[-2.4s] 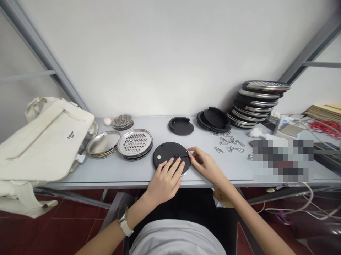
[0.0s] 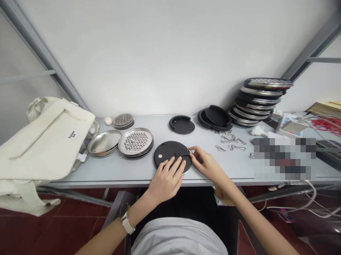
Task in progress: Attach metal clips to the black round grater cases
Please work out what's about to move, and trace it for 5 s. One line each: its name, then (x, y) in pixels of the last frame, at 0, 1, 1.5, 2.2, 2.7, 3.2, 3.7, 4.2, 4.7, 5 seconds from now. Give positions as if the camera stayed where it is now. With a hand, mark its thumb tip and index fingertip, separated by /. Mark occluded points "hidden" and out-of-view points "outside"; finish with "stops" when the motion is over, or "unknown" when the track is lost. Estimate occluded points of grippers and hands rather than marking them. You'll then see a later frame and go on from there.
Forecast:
right hand: (191, 155)/(188, 151) (192, 155)/(188, 151) (192, 155)/(188, 151) (191, 155)/(188, 151) (192, 155)/(190, 152) (192, 155)/(190, 153) (192, 154)/(191, 152) (195, 152)/(192, 149) (195, 152)/(193, 150) (193, 152)/(194, 154)

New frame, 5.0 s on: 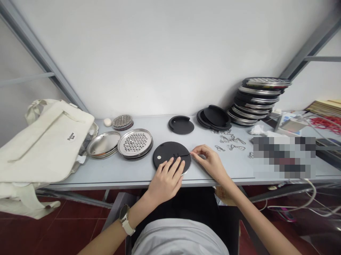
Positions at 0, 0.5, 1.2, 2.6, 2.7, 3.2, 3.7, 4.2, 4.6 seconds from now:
small metal clip: (192, 152) (193, 151) (189, 151) (191, 154) (192, 154) (192, 151) (189, 145) stops
left hand: (181, 176)/(185, 162) (181, 177)/(185, 162) (181, 177)/(184, 162) (181, 178)/(186, 164) (181, 178)/(186, 164) (183, 176)/(188, 161) (184, 168)/(188, 154) stops
right hand: (192, 152)/(193, 155) (194, 151)/(191, 150) (192, 153)/(186, 149) (191, 156)/(188, 153) (191, 156)/(188, 154) (192, 153)/(188, 151) (191, 147)/(188, 146) stops

